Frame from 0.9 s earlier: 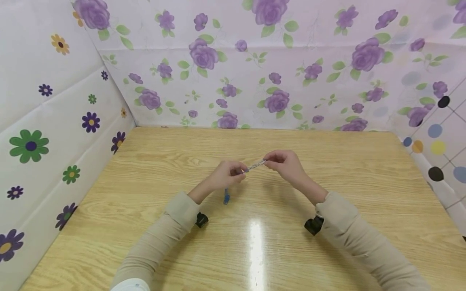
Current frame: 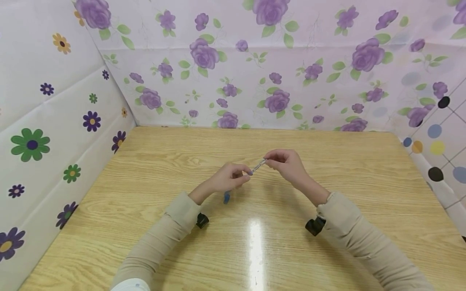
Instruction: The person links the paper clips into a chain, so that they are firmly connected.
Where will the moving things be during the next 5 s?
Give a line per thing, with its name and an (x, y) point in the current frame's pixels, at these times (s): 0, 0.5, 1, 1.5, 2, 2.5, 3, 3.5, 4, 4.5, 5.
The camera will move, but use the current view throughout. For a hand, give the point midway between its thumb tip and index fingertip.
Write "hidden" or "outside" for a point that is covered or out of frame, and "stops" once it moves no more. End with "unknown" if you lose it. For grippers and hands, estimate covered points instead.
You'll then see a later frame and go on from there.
paper clip chain: (252, 170) (252, 188) (256, 187) (272, 186) (276, 186) (275, 187) (273, 187) (271, 188) (275, 190) (274, 190) (266, 197)
left hand: (248, 177) (235, 184) (225, 197) (225, 196) (240, 194) (241, 185) (242, 180) (245, 181) (247, 182) (250, 183) (253, 179)
right hand: (261, 159) (264, 160) (272, 159) (292, 151) (294, 153) (294, 154) (294, 157) (294, 158) (290, 157) (286, 162) (281, 169)

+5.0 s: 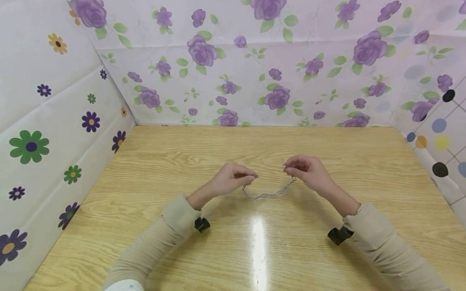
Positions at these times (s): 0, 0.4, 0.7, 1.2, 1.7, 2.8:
left hand: (253, 178) (254, 176) (255, 175) (260, 174) (256, 173) (252, 160)
right hand: (282, 168) (276, 170) (273, 171) (269, 173) (269, 175) (266, 163)

